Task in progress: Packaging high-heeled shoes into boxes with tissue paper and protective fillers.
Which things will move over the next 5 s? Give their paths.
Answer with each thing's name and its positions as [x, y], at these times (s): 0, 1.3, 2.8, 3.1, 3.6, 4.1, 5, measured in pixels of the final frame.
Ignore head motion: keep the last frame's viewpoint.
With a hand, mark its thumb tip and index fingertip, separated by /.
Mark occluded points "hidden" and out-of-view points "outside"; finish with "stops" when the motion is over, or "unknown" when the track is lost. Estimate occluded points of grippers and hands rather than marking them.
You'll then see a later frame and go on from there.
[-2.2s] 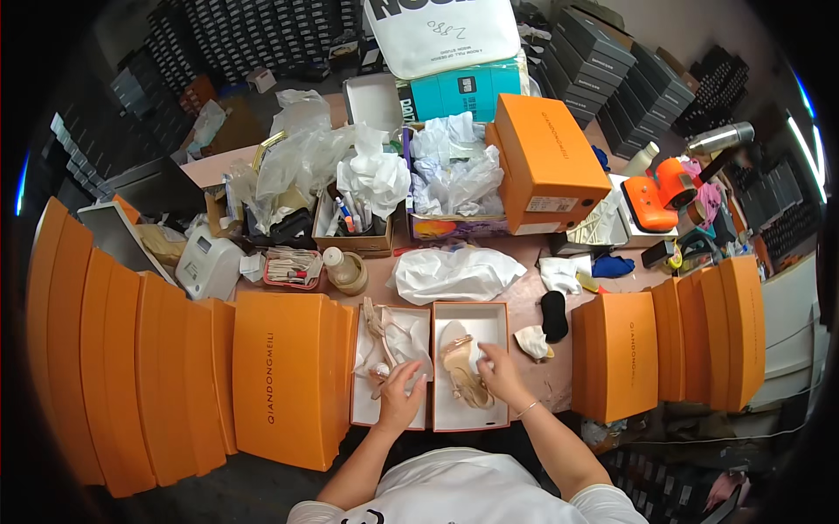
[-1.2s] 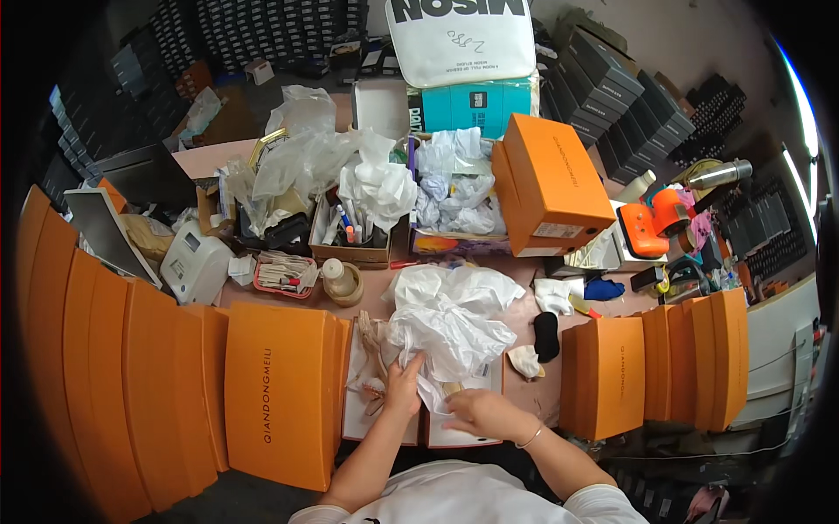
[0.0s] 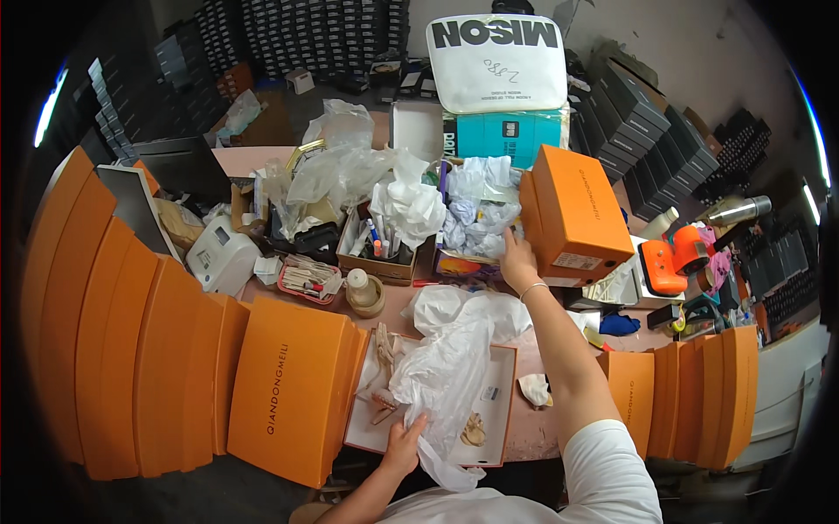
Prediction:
white tissue paper sheet: [443, 383] [444, 407] [478, 473] [467, 434] [462, 463] [452, 442] [476, 445]
left hand: [425, 417]/[429, 406] [422, 421]/[427, 413] [457, 420]/[475, 403] [453, 437]/[459, 418] [458, 453]/[466, 427] [457, 453]/[467, 436] [457, 445]/[464, 429]
right hand: [501, 253]/[504, 241] [492, 419]/[491, 413] [482, 450]/[482, 413] [495, 414]/[494, 404] [480, 462]/[477, 427] [470, 456]/[471, 419] [476, 438]/[476, 421]

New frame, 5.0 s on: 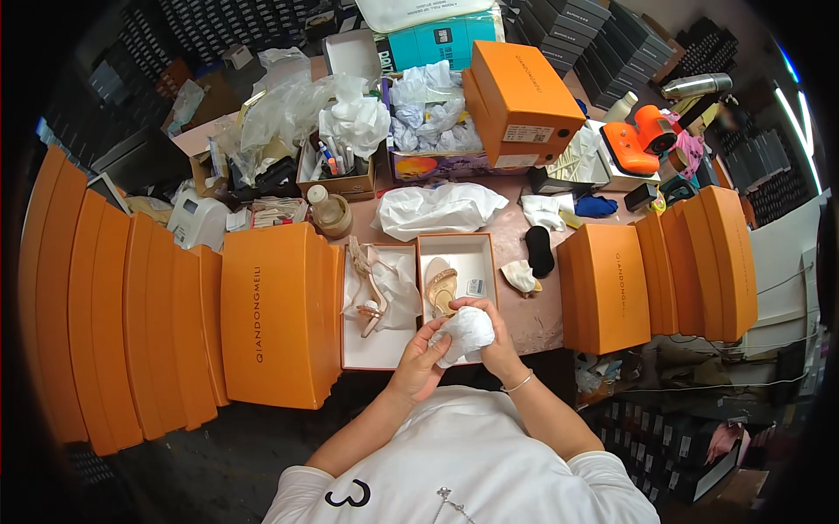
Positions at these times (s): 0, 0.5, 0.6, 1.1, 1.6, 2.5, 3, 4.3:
nude high-heeled sandal: [443, 287] [443, 287] [443, 287] [455, 290] [479, 284] [442, 320] stops
white tissue paper sheet: [464, 333] [452, 363] [456, 366] [506, 351] [525, 327] [429, 349] [424, 360] [427, 368]
left hand: [444, 336]/[449, 319] [446, 339]/[455, 330] [443, 330]/[458, 322] [441, 341]/[453, 313] [460, 312]/[473, 288] [408, 304]/[453, 313] [432, 313]/[462, 320] [428, 302]/[458, 308]
right hand: [462, 325]/[459, 307] [445, 372]/[451, 317] [456, 359]/[461, 318] [502, 353]/[504, 340] [532, 316]/[512, 304] [435, 352]/[431, 335] [439, 368]/[436, 348] [446, 387]/[446, 352]

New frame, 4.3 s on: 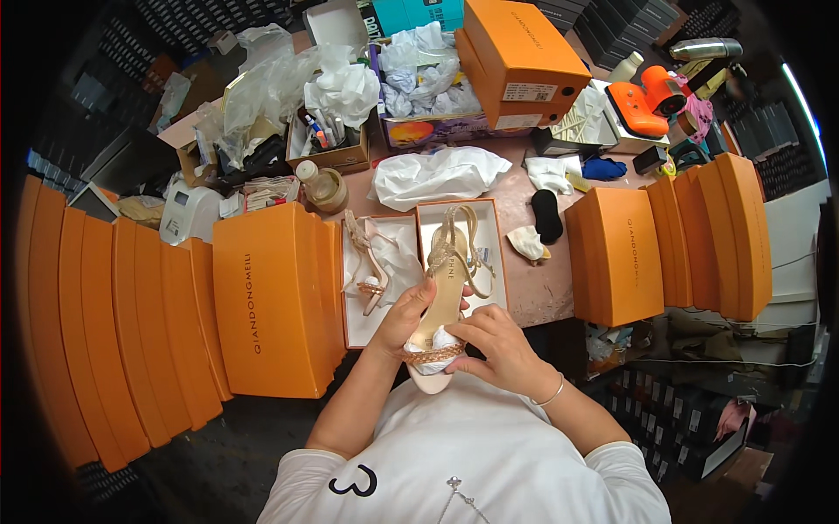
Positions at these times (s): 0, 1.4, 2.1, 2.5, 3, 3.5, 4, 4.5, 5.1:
nude high-heeled sandal: [442, 301] [576, 261] [544, 298] [529, 293] [494, 323] hidden hidden hidden hidden
white tissue paper sheet: [431, 350] hidden hidden hidden [485, 287] hidden hidden hidden hidden
white fabric dust bag: [437, 177] [440, 171] [416, 230] [417, 230] [422, 236] [464, 290] [479, 292] [522, 283] [455, 293]
left hand: [429, 278]/[462, 282] [442, 154]/[440, 156] [407, 274]/[411, 261] [398, 253]/[394, 249] [419, 263]/[418, 260] [506, 382]/[506, 374] [445, 298]/[450, 275] [515, 343]/[502, 310] [387, 290]/[377, 282]
right hand: [452, 369]/[451, 332] [598, 281]/[568, 272] [581, 314]/[540, 309] [561, 300]/[526, 299] [533, 338]/[489, 318] [492, 264]/[469, 248] [496, 283]/[477, 263] [515, 292]/[507, 277] [471, 303]/[475, 266]

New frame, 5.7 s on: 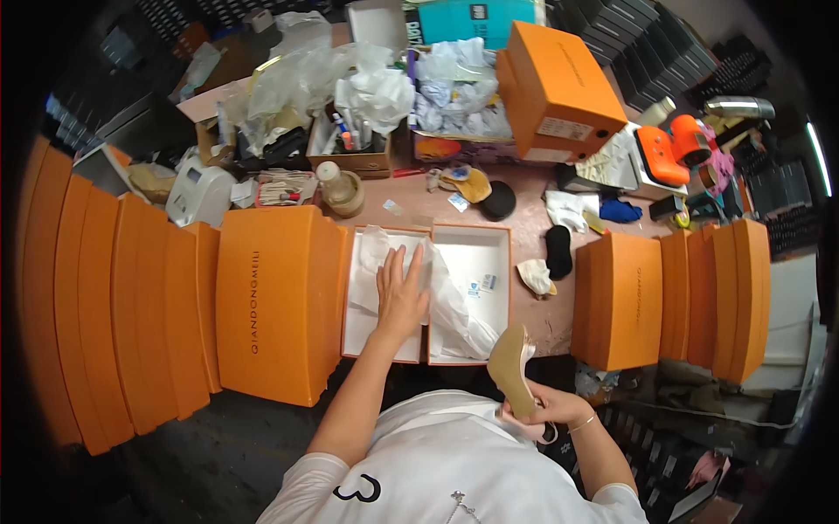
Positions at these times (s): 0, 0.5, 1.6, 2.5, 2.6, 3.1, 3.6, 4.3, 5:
nude high-heeled sandal: [516, 380] [598, 364] [588, 358] [581, 330] [582, 327] [553, 318] [456, 348] [503, 332] [474, 333]
translucent white dust bag: [387, 269] [415, 258] [456, 277] [496, 286] [497, 283] [471, 293] [429, 300] [385, 305] [404, 275]
left hand: [422, 289]/[419, 249] [395, 255]/[399, 240] [455, 314]/[457, 287] [497, 356]/[503, 329] [498, 355]/[504, 329] [488, 330]/[492, 307] [438, 355]/[435, 319] [377, 309]/[366, 281] [407, 278]/[452, 268]
right hand: [520, 422]/[503, 390] [563, 402]/[527, 385] [540, 374]/[500, 374] [533, 376]/[496, 371] [534, 374]/[499, 373] [523, 361]/[494, 357] [489, 351]/[446, 346] [492, 356]/[464, 358] [456, 358]/[438, 366]

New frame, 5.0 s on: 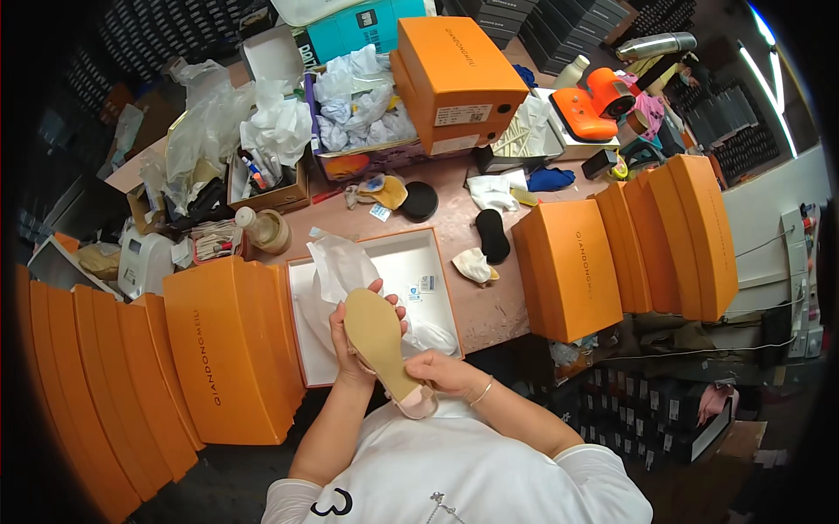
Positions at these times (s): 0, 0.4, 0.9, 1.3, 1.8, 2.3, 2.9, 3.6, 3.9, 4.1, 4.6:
nude high-heeled sandal: [383, 350] [384, 382] [365, 383] [348, 386] [344, 397] [340, 401] [333, 407] [378, 389] [372, 403] [373, 391] [367, 392]
small stained white cloth: [475, 266] [471, 266] [375, 351] [281, 241] [256, 224] [341, 187] [299, 286] [364, 403] [367, 371] [381, 411] [373, 413]
clear bottle with white cap: [257, 225] [257, 225] [257, 225] [257, 225] [254, 233] [311, 190] [258, 224] stops
left hand: [336, 303]/[379, 282] [377, 334]/[416, 333] [350, 330]/[380, 320] [311, 349]/[351, 333] [317, 370]/[345, 349] [309, 381]/[342, 353] [303, 380]/[331, 345] [364, 350]/[398, 341] [348, 346]/[394, 339] [351, 355]/[386, 334] [350, 357]/[384, 337]
right hand: [405, 369]/[391, 379] [476, 272]/[490, 267] [387, 371]/[370, 339] [299, 245]/[266, 227] [273, 234]/[243, 212] [343, 173]/[350, 160] [321, 292]/[305, 266] [377, 411]/[376, 405] [382, 382]/[380, 373] [390, 408]/[389, 402] [380, 422]/[384, 413]

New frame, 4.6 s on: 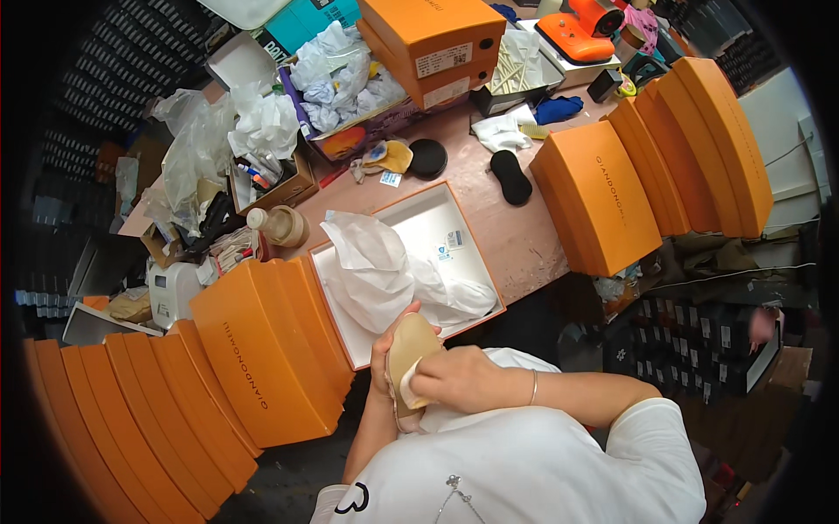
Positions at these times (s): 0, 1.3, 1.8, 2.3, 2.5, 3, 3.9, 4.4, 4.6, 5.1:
nude high-heeled sandal: [410, 364] [409, 372] [406, 355] [415, 359] [418, 349] [443, 315] [417, 308] [437, 301] [444, 298] [461, 295]
translucent white dust bag: [367, 269] [367, 269] [367, 269] [367, 269] [367, 269] [367, 269] [331, 264] [359, 266] [373, 253] [387, 246]
small stained white cloth: [413, 388] [422, 351] [448, 312] [392, 372] [437, 226] [417, 150] stops
left hand: [385, 332]/[418, 304] [386, 332]/[421, 305] [375, 308]/[403, 287] [387, 312]/[421, 295] [388, 300]/[426, 283] [395, 272]/[421, 247] [382, 267]/[382, 259] [415, 311]/[413, 306] [382, 323]/[379, 318] [391, 287]/[391, 285]
right hand: [426, 394]/[428, 384] [434, 354]/[433, 350] [451, 283]/[445, 288] [422, 360]/[413, 350] [447, 228]/[447, 208] [489, 332]/[438, 345] [435, 332]/[401, 286] [429, 338]/[422, 317] [441, 277]/[426, 271] [477, 274]/[440, 276]

